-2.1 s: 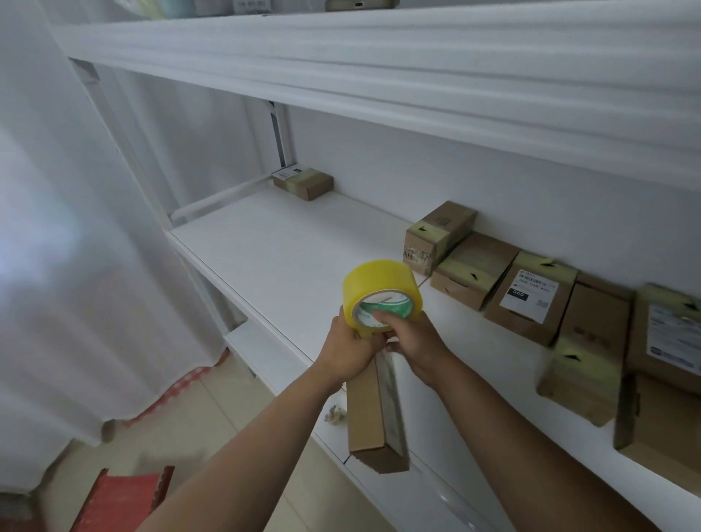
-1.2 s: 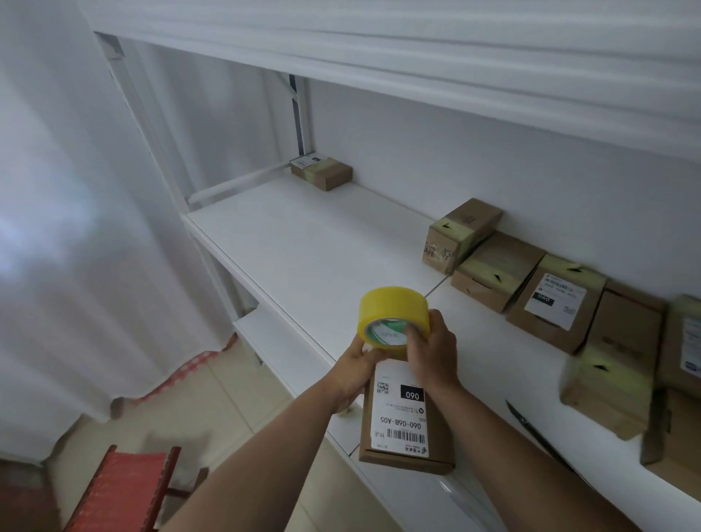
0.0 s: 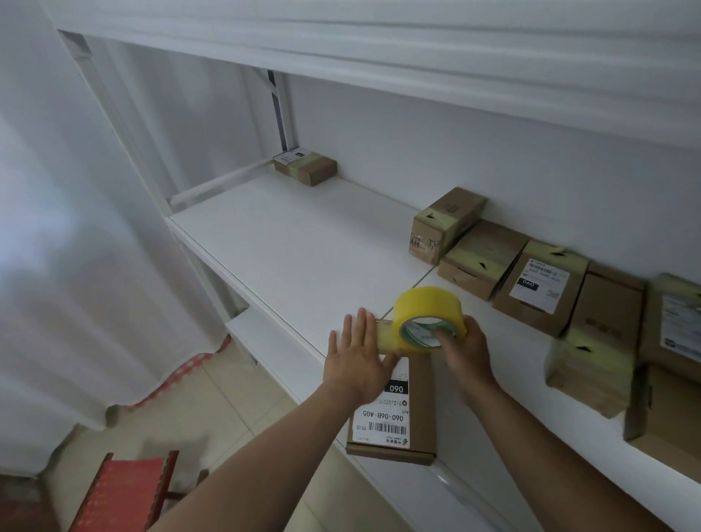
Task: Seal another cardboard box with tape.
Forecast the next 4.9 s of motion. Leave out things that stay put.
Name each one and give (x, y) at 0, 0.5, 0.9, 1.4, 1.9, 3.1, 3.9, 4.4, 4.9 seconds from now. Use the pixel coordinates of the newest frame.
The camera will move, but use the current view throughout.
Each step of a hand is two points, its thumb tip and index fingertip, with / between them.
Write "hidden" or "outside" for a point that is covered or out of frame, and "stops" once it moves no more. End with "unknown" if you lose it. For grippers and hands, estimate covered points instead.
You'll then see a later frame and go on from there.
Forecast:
yellow tape roll: (428, 318) (422, 322) (448, 324) (441, 323) (461, 333) (435, 301) (456, 320) (449, 315) (345, 277)
flat cardboard box with white label: (393, 397) (393, 401) (393, 395) (395, 397) (397, 392) (383, 381) (395, 393) (386, 385) (358, 382)
left hand: (397, 348)/(370, 311) (423, 359)/(385, 313) (425, 357)/(391, 312) (440, 365)/(400, 309) (440, 362)/(418, 315) (405, 333)/(361, 286) (429, 364)/(375, 329) (414, 353)/(379, 334) (375, 336)/(355, 305)
right hand: (431, 331)/(441, 325) (429, 334)/(438, 328) (446, 336)/(460, 334) (446, 336)/(450, 338) (471, 347)/(480, 344) (439, 322)/(444, 317) (450, 338)/(452, 336) (449, 333)/(453, 331) (361, 304)/(371, 276)

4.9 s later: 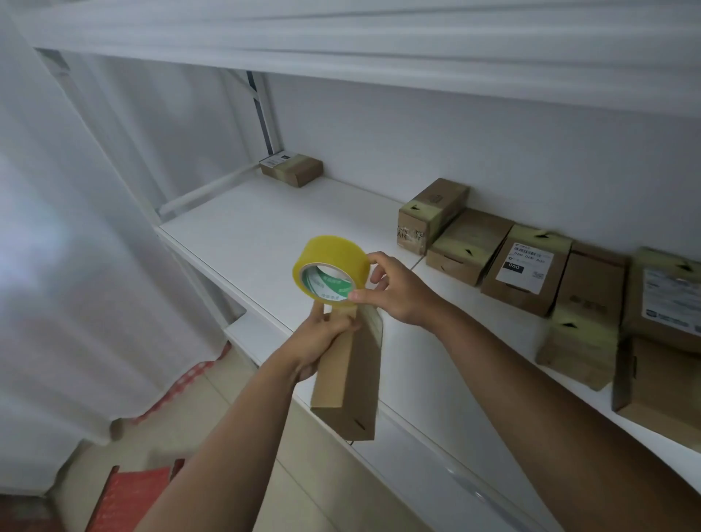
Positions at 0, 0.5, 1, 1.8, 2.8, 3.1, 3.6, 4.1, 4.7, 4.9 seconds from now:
yellow tape roll: (331, 270) (290, 284) (371, 268) (416, 301) (456, 317) (468, 319) (462, 320) stops
flat cardboard box with white label: (349, 371) (341, 362) (336, 360) (332, 358) (332, 350) (340, 344) (341, 345) (347, 343) (346, 348) (346, 350)
metal utility knife: (510, 391) (510, 391) (510, 391) (510, 391) (510, 391) (510, 391) (512, 392) (495, 380) (415, 253) (430, 245)
left hand: (363, 325)/(344, 297) (327, 333)/(344, 326) (365, 320)/(346, 277) (357, 313)/(347, 272) (357, 301)/(370, 260) (364, 304)/(380, 263) (365, 303)/(380, 264) (379, 310)/(383, 265) (376, 309)/(378, 264) (364, 308)/(378, 263)
right hand: (348, 294)/(357, 267) (381, 310)/(381, 299) (370, 289)/(385, 268) (431, 314)/(439, 311) (469, 326)/(476, 301) (482, 328)/(491, 299) (509, 400)/(521, 391) (467, 347)/(459, 344) (413, 238)/(415, 244) (419, 244)/(423, 246)

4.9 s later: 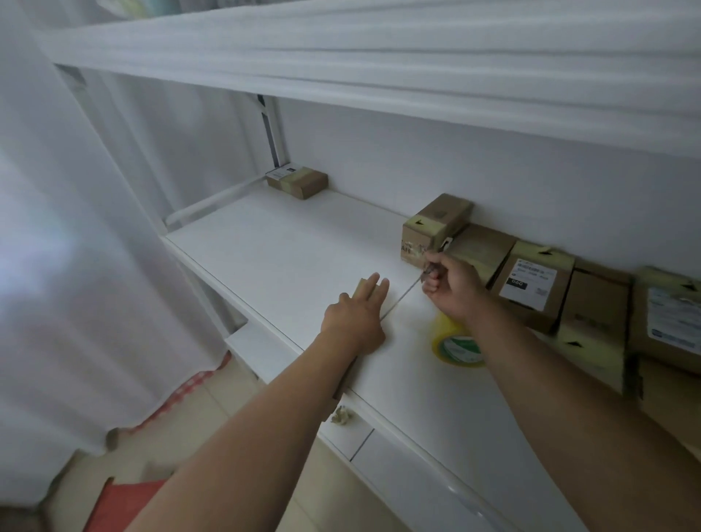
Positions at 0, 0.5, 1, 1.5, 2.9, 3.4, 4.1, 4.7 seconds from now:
flat cardboard box with white label: (349, 364) (350, 362) (348, 363) (350, 364) (328, 362) (330, 363) (330, 362) (322, 363)
metal utility knife: (435, 261) (435, 272) (423, 278) (431, 271) (394, 303) (396, 309) (406, 303) (404, 363)
left hand: (368, 323)/(382, 277) (372, 318)/(380, 278) (372, 318)/(379, 277) (373, 318)/(380, 278) (346, 287)/(338, 275) (346, 290)/(340, 276) (344, 285)/(338, 280) (335, 296)/(338, 264)
right hand: (424, 259)/(428, 262) (430, 266)/(429, 275) (413, 275)/(412, 283) (420, 269)/(417, 278) (395, 319)/(395, 312) (390, 331)/(394, 315) (415, 315)/(403, 300) (428, 384)/(408, 369)

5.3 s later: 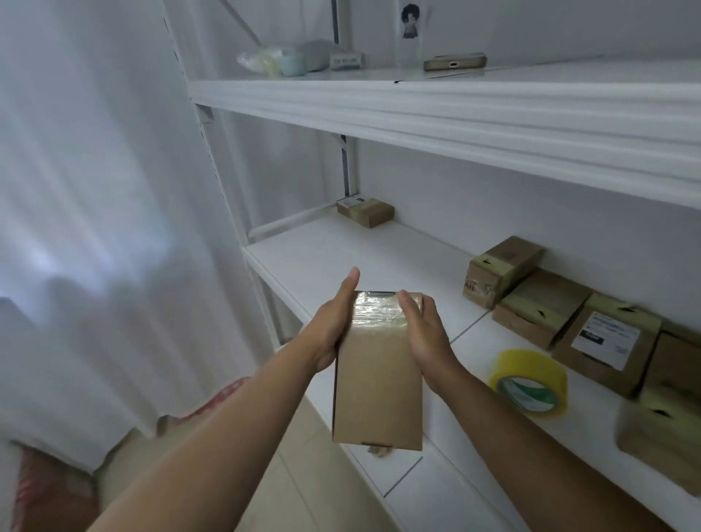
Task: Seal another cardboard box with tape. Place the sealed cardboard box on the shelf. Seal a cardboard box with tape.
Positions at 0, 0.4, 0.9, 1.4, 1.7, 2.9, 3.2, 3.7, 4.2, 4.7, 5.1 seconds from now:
flat cardboard box with white label: (379, 370) (320, 362) (272, 333) (276, 241) (286, 234) (330, 236) (341, 224) stops
left hand: (366, 271)/(381, 303) (298, 289)/(304, 305) (256, 269)/(252, 263) (281, 237)/(275, 205) (288, 253)/(299, 220) (288, 237)/(297, 223) (291, 237)/(300, 230) (292, 237)/(303, 238) (322, 251)/(330, 241) (406, 332)/(420, 327) (498, 333)/(513, 318)
right hand: (402, 290)/(402, 295) (323, 287)/(327, 293) (261, 263)/(279, 262) (293, 210)/(298, 222) (303, 225)/(308, 221) (299, 248)/(316, 240) (315, 235)/(327, 221) (315, 229)/(332, 213) (356, 271)/(379, 260) (443, 358)/(455, 358) (521, 353)/(529, 360)

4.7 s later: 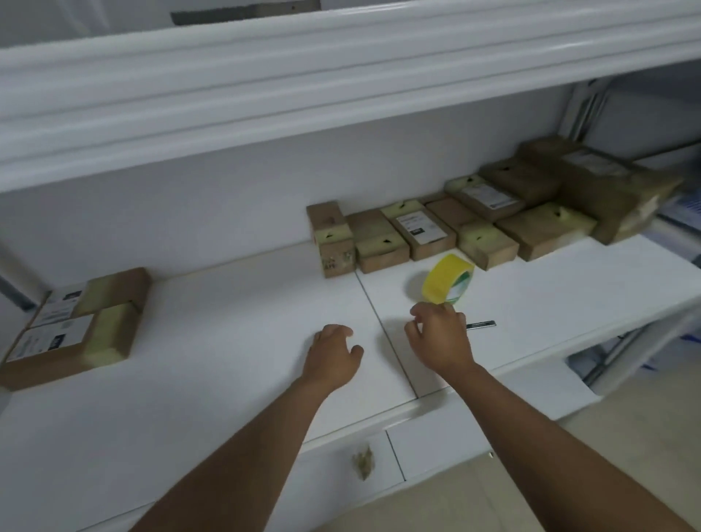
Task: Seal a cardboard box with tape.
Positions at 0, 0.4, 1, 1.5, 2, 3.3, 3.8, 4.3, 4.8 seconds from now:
yellow tape roll: (448, 280) (448, 280) (448, 280) (442, 283) (445, 281) (456, 281) (456, 281) (461, 283) (489, 232)
metal utility knife: (473, 326) (473, 326) (473, 326) (473, 326) (473, 326) (461, 329) (445, 231) (435, 257) (477, 185)
plain cardboard box with yellowish tape: (377, 239) (377, 239) (372, 243) (379, 254) (373, 262) (344, 330) (377, 350) (379, 347) (381, 343)
left hand: (354, 346)/(348, 332) (398, 275)/(386, 258) (385, 274)/(375, 263) (397, 286)/(364, 277) (399, 291)/(356, 275) (388, 340)/(352, 341) (424, 365)/(386, 364) (424, 361)/(385, 363) (426, 359)/(387, 361)
right hand: (413, 324)/(413, 316) (453, 264)/(451, 266) (483, 259)/(477, 258) (461, 276)/(453, 267) (461, 282)/(459, 274) (470, 325)/(455, 322) (438, 244)/(436, 246) (439, 280)/(441, 270) (462, 219)/(481, 205)

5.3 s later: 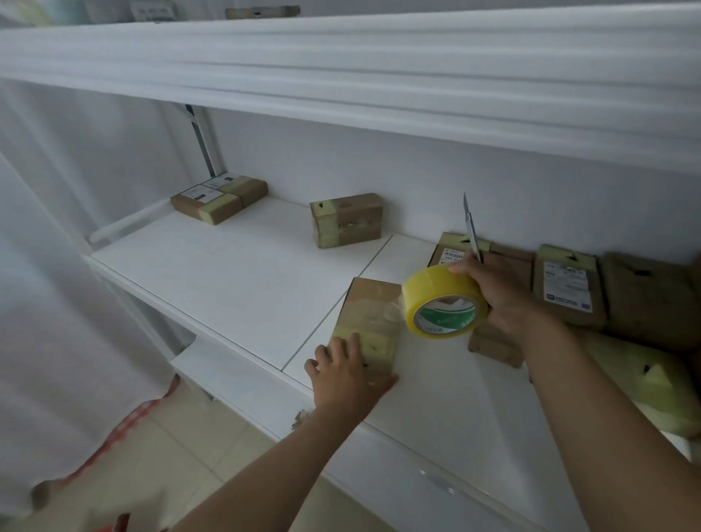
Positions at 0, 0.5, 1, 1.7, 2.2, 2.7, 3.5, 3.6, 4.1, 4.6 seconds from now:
yellow tape roll: (444, 302) (439, 308) (461, 329) (481, 379) (484, 380) (484, 380) (485, 370) (475, 370) (471, 375) (463, 376)
metal utility knife: (472, 235) (467, 238) (489, 265) (486, 317) (483, 306) (500, 309) (534, 338) (529, 336) (518, 332) (516, 330)
plain cardboard box with yellowish tape: (367, 327) (382, 338) stops
left hand: (395, 375)/(353, 345) (360, 301)/(387, 340) (393, 323)/(400, 328) (395, 328)/(394, 340) (403, 341)/(396, 343) (423, 328)/(424, 328) (370, 334)/(372, 337) (360, 334)/(363, 336) (353, 329)/(345, 336) (346, 331)/(342, 343)
right hand: (447, 268)/(465, 271) (442, 271)/(465, 277) (459, 293)/(473, 298) (465, 343)/(491, 343) (491, 316)/(491, 335) (519, 322)/(516, 315) (451, 342)/(461, 345) (441, 343)/(455, 348) (426, 338)/(448, 349) (426, 344)/(440, 347)

